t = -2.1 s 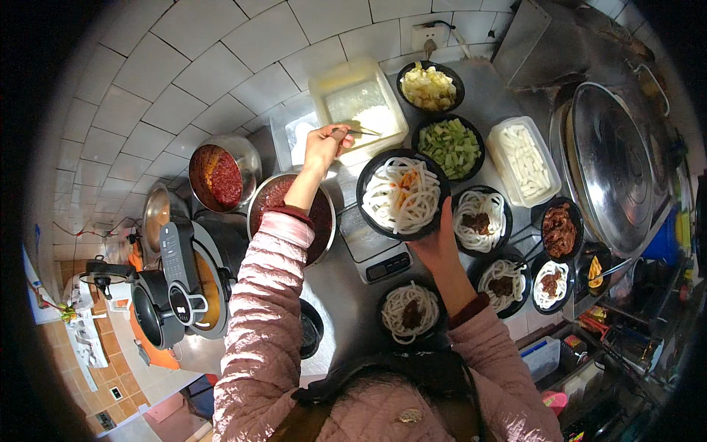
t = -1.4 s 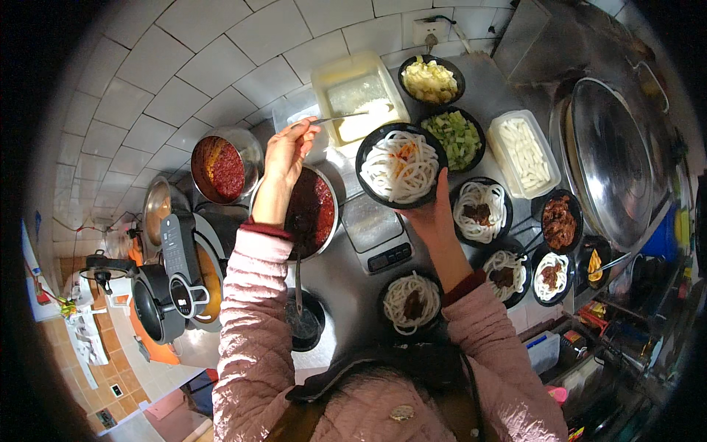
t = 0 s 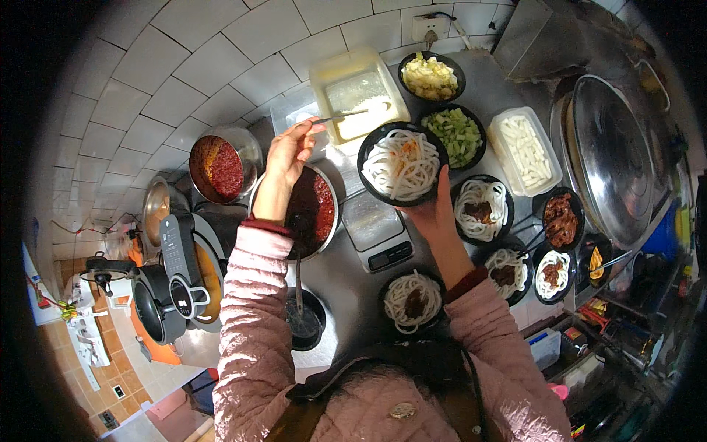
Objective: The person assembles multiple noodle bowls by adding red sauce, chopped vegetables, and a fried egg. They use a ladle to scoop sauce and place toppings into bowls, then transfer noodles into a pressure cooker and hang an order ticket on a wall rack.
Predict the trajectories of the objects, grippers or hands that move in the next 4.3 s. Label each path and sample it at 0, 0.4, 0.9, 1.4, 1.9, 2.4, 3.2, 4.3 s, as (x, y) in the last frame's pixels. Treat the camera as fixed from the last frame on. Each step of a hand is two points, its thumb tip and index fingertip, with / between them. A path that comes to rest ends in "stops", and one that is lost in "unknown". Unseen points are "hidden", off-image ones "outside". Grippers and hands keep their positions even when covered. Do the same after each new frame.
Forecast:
black bowl of white noodles: (402, 164) (389, 157) (396, 163) (399, 165) (396, 166) (393, 167) (370, 167) (434, 215)
small metal spoon: (345, 115) (357, 145) (294, 148) (296, 154) (286, 151) (287, 150) (314, 166) (336, 131)
left hand: (306, 122)/(316, 118) (318, 159)/(328, 148) (267, 158)/(272, 153) (271, 168)/(278, 162) (259, 172)/(264, 165) (258, 170)/(264, 163) (274, 190)/(283, 177) (324, 157)/(327, 145)
right hand: (450, 169)/(417, 160) (438, 159)/(405, 153) (445, 167)/(412, 158) (449, 169)/(415, 160) (448, 171)/(415, 163) (444, 170)/(413, 161) (421, 164)/(386, 158) (488, 221)/(448, 206)

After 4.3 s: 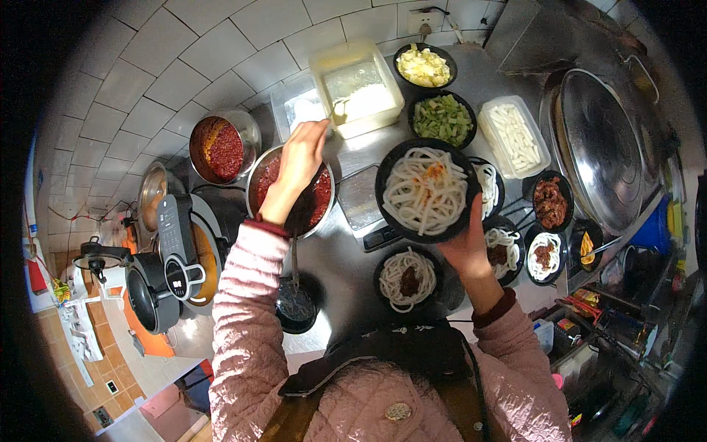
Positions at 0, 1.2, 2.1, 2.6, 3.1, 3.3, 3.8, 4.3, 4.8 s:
black bowl of white noodles: (428, 190) (396, 248) (158, 335) (141, 299) (133, 305) (131, 309) (130, 318) stops
left hand: (323, 136)/(326, 125) (297, 348)/(290, 339) (256, 414)/(256, 412) (225, 404)/(224, 400) (202, 385)/(202, 381) (194, 383)/(194, 380) outside outside outside
right hand: (480, 195)/(441, 183) (440, 271)/(427, 230) (153, 330)/(154, 323) (132, 298)/(141, 279) (143, 317)/(125, 301) (143, 320)/(125, 306) (141, 330)/(124, 313) stops

